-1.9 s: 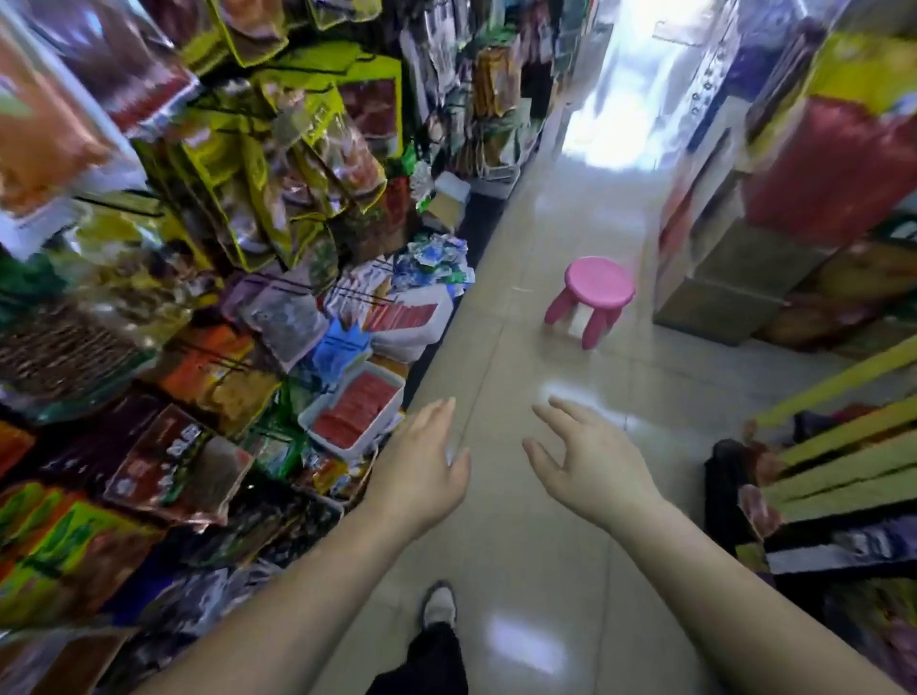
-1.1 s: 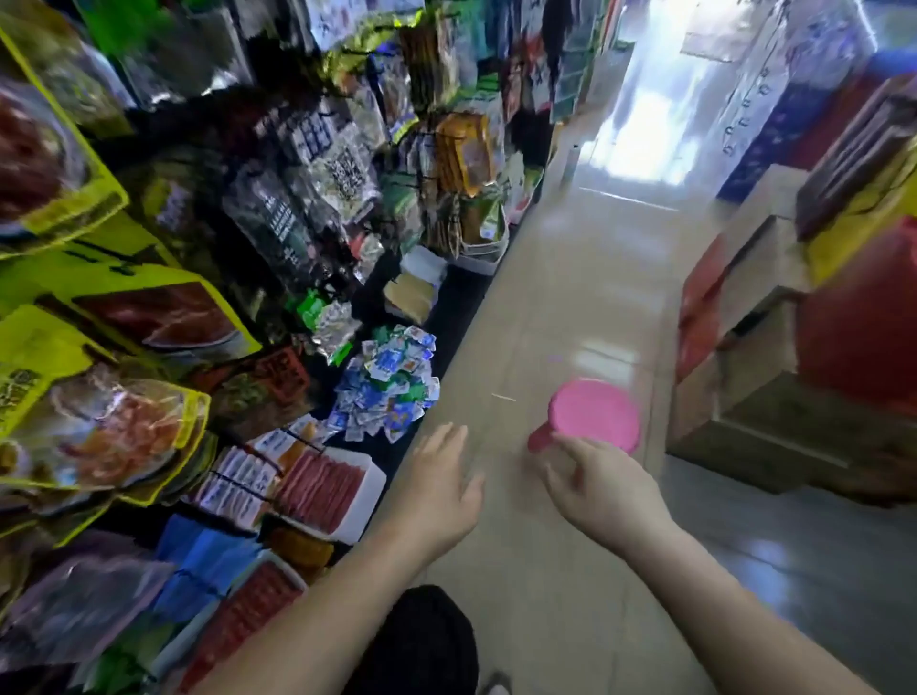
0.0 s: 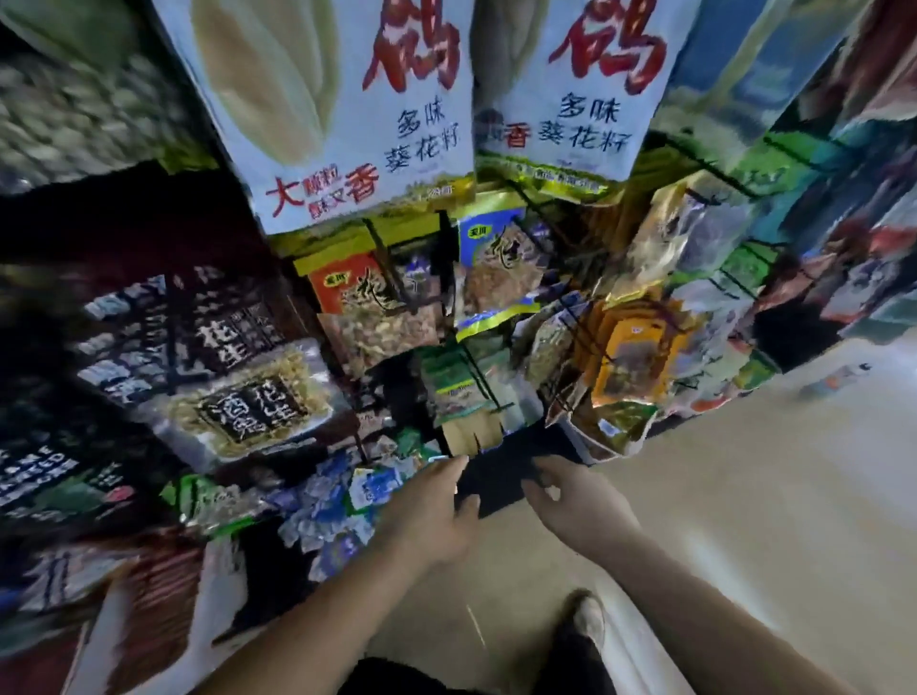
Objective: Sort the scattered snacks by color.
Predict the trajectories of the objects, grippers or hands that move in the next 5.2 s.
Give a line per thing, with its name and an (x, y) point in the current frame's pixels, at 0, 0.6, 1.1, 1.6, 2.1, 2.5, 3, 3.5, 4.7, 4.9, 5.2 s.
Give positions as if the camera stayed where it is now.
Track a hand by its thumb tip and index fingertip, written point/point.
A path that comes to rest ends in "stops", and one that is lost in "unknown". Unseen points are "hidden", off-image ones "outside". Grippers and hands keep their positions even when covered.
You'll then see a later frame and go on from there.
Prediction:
blue and green snack packets held together: hidden hidden (378, 487) (378, 487) (378, 487) (378, 487) (378, 487) (378, 487) (401, 489) (435, 492) (501, 484)
left hand: (476, 493)/(465, 460) (516, 484)/(494, 461) (471, 511)/(461, 489) (430, 551)/(414, 521) (377, 542)/(355, 511) (398, 530)/(379, 496) (406, 527)/(387, 485) (380, 513)/(366, 486) (402, 488)/(405, 480) (436, 493)/(436, 494) (469, 496)/(466, 487)
right hand: (527, 480)/(531, 457) (539, 472)/(535, 466) (494, 496)/(495, 476) (443, 530)/(446, 523) (403, 512)/(402, 486) (414, 504)/(419, 483) (402, 511)/(414, 470) (382, 504)/(396, 469) (409, 489)/(405, 479) (442, 496)/(439, 483) (503, 482)/(508, 473)

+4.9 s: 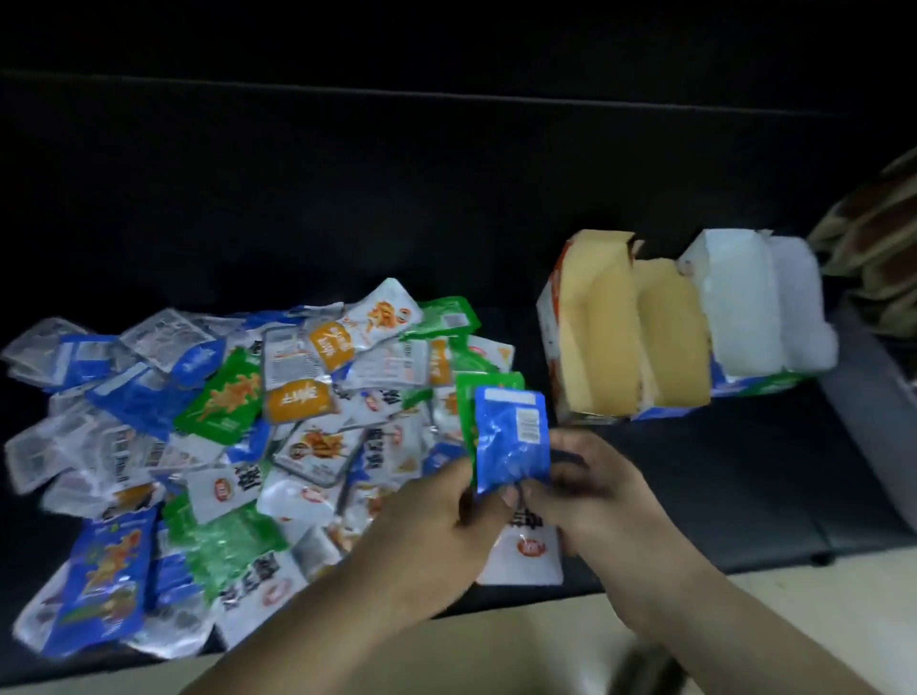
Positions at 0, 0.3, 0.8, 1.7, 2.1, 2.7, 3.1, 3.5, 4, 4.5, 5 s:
blue and green snack packets held together: (513, 473) (678, 514) (736, 463) (751, 469) stops
green and white konjac packet: hidden hidden hidden hidden hidden hidden hidden (418, 353) (381, 387) (357, 400) (533, 436)
white and blue fish snack packet: hidden hidden hidden hidden hidden hidden (460, 425) (462, 427) (428, 448) (436, 441) (455, 428)
white and orange fish snack packet: (364, 324) (364, 324) (364, 324) (364, 324) (391, 336) (331, 324) (304, 340) stops
left hand: (514, 479)/(505, 481) (600, 522)/(589, 493) (614, 505)/(603, 454) (401, 497)/(391, 461) (393, 403)/(387, 345) (292, 365)/(298, 338) (365, 415)/(369, 397) (343, 376)/(358, 381) (367, 399)/(383, 393) (324, 377)/(320, 408) (452, 403)/(459, 401)
right hand: (522, 494)/(523, 450) (696, 515)/(710, 493) (709, 511)/(734, 469) (416, 471)/(431, 397) (431, 450)/(452, 377) (434, 460)/(457, 382) (423, 463)/(439, 406) (460, 430)/(471, 391) (443, 454)/(444, 394) (456, 439)/(476, 383) (531, 405)/(563, 345)

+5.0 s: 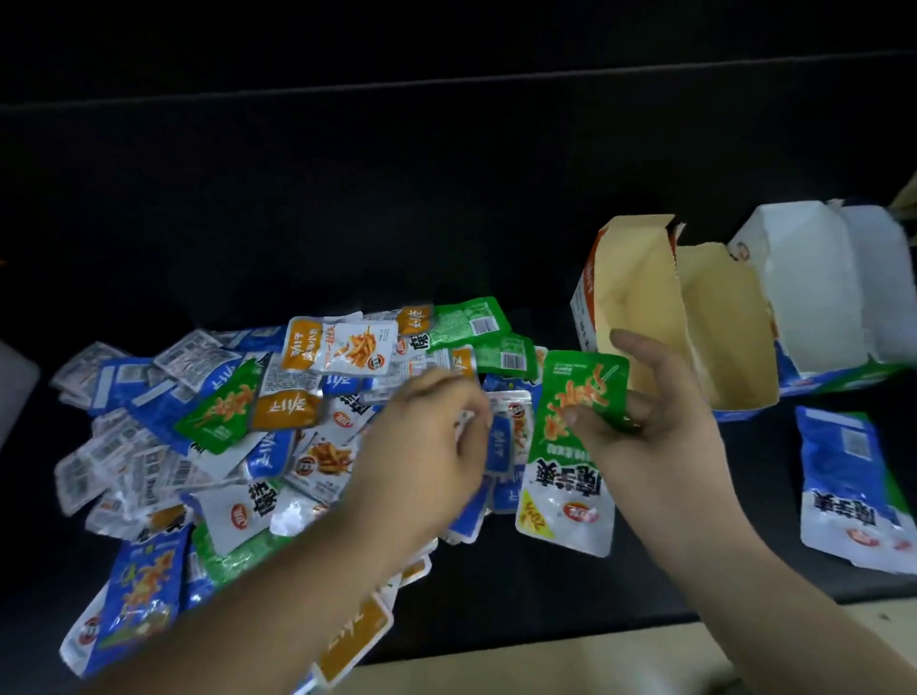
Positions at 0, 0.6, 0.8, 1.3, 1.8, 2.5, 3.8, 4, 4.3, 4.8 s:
green and white konjac packet: (573, 450) (595, 459) (610, 437) (540, 461) (546, 474) (674, 538) (811, 488) (827, 492) stops
pair of green and white konjac packets: (456, 327) (507, 299) (506, 258) (478, 489) (465, 463) (665, 590) (790, 493) (799, 544) stops
white and blue fish snack packet: (487, 441) (451, 448) stops
left hand: (481, 415)/(488, 413) (482, 308)/(490, 316) (472, 257)/(496, 267) (485, 442)/(488, 414) (446, 439)/(440, 410) (670, 548)/(641, 454) (686, 523)/(696, 485) (619, 475)/(599, 413) (670, 477)/(645, 387) (493, 562)/(495, 489)
right hand: (568, 415)/(602, 346) (609, 426)/(633, 400) (617, 409)/(670, 376) (540, 429)/(540, 395) (562, 451)/(554, 429) (711, 542)/(709, 452) (780, 531)/(796, 471) (756, 521)/(758, 477) (759, 493)/(762, 448) (599, 502)/(585, 489)

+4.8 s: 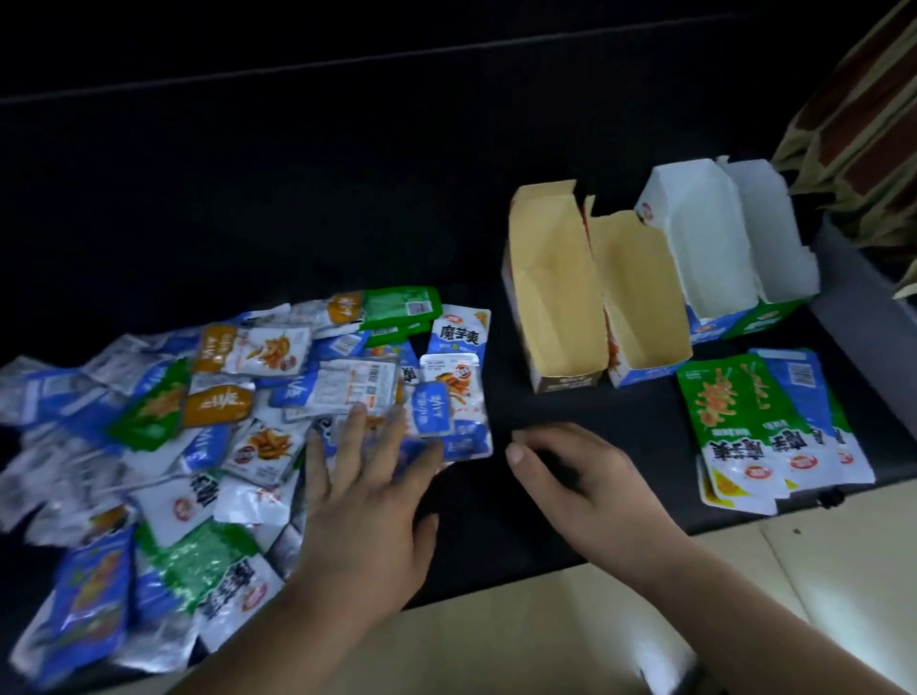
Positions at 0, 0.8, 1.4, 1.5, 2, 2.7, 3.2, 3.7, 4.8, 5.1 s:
green and white konjac packet: (394, 307) (394, 307) (391, 328) (397, 317) (400, 286) (448, 418) (490, 429) (492, 427) (371, 405) (365, 436)
small bunch of green konjac packets: hidden hidden hidden hidden (377, 331) (377, 331) (400, 330) (375, 281) (421, 449) (420, 451)
left hand: (433, 521)/(432, 455) (337, 375)/(345, 341) (378, 370)/(377, 326) (381, 370)/(373, 302) (375, 300)/(379, 283) (426, 424)/(452, 398) (397, 346)/(398, 289) (388, 277)/(368, 271) (399, 445)/(372, 389) (401, 449)/(353, 383)
right hand: (517, 452)/(508, 443) (415, 424)/(409, 396) (433, 421)/(450, 361) (427, 413)/(445, 358) (423, 418)/(439, 386) (443, 416)/(446, 396) (487, 407)/(503, 411) (488, 412)/(507, 421) (430, 402)/(412, 393) (424, 398)/(405, 422)

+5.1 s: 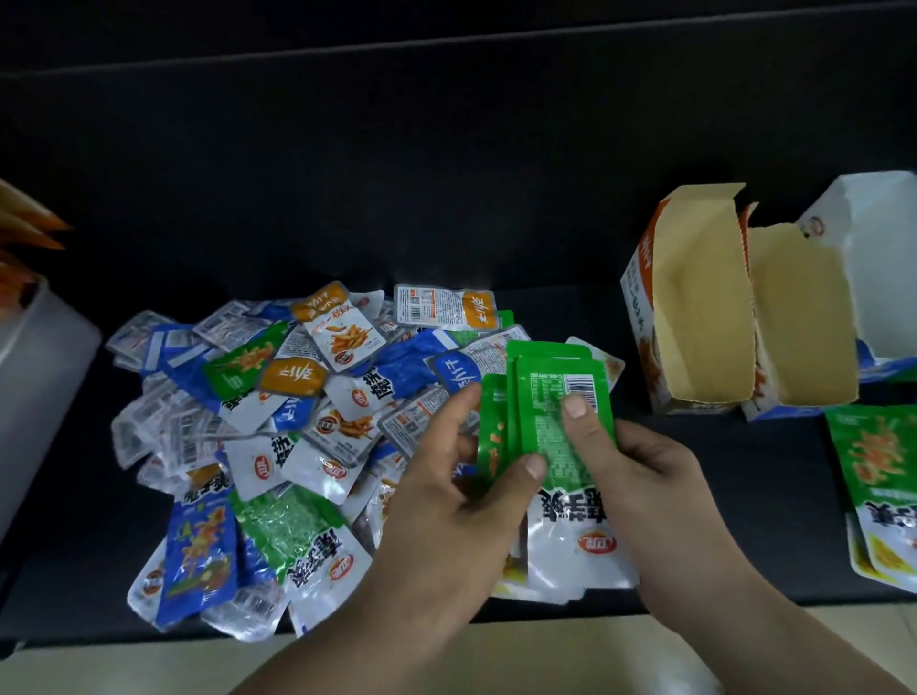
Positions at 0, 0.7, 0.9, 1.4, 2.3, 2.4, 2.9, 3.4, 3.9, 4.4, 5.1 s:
green and white konjac packet: (493, 437) (473, 447) (448, 433) (514, 439) hidden hidden hidden hidden hidden hidden hidden
small bunch of green konjac packets: (566, 466) (547, 462) (547, 464) (552, 460) outside (880, 471) (828, 472) stops
left hand: (538, 459)/(493, 380) (487, 467)/(480, 394) (464, 454)/(451, 384) (525, 488)/(505, 393) (823, 508)/(809, 437) (808, 510)/(796, 442) (646, 519)/(670, 485) (490, 537)/(498, 467) (465, 400)/(455, 292) (461, 412)/(470, 374) (463, 525)/(483, 497)
right hand: (572, 408)/(540, 430) (553, 442)/(548, 426) (551, 452)/(549, 430) (560, 449)/(548, 408) outside (884, 498)/outside (726, 472)/(721, 480) (506, 454)/(517, 402) (507, 449)/(529, 353) (525, 460)/(538, 354) (486, 435)/(501, 358)

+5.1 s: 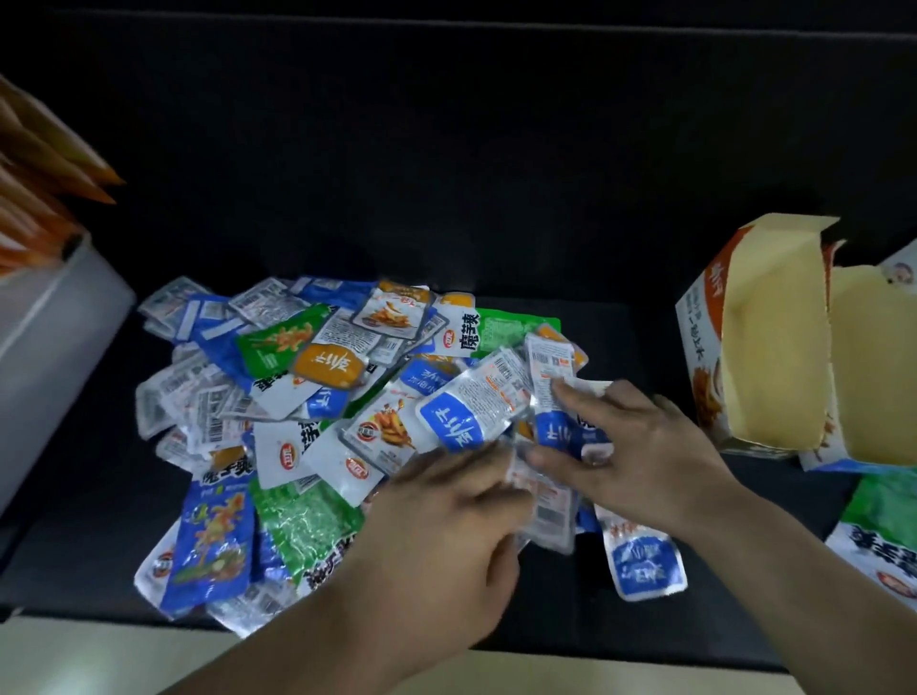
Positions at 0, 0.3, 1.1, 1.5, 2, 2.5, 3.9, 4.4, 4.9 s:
green and white konjac packet: (490, 332) (504, 331) (465, 315) (547, 451) (492, 431) (497, 432) (491, 422) (489, 412) (422, 423)
green and white konjac packet: hidden hidden hidden hidden (371, 424) (371, 424) (320, 434) (279, 397) (461, 484)
left hand: (504, 548)/(527, 520) (454, 336)/(494, 290) (420, 346)/(439, 371) (466, 465)/(480, 443) (409, 512)/(407, 453) (421, 480)/(383, 490) (275, 429)/(281, 418) (245, 361)/(224, 320) (436, 534)/(457, 475)
right hand: (539, 454)/(551, 372) (538, 459)/(551, 377) (563, 404)/(575, 353) (550, 434)/(598, 343) (486, 445)/(509, 384) (496, 445)/(513, 388) (465, 457)/(492, 396) (482, 433)/(504, 372) (461, 462)/(475, 417)

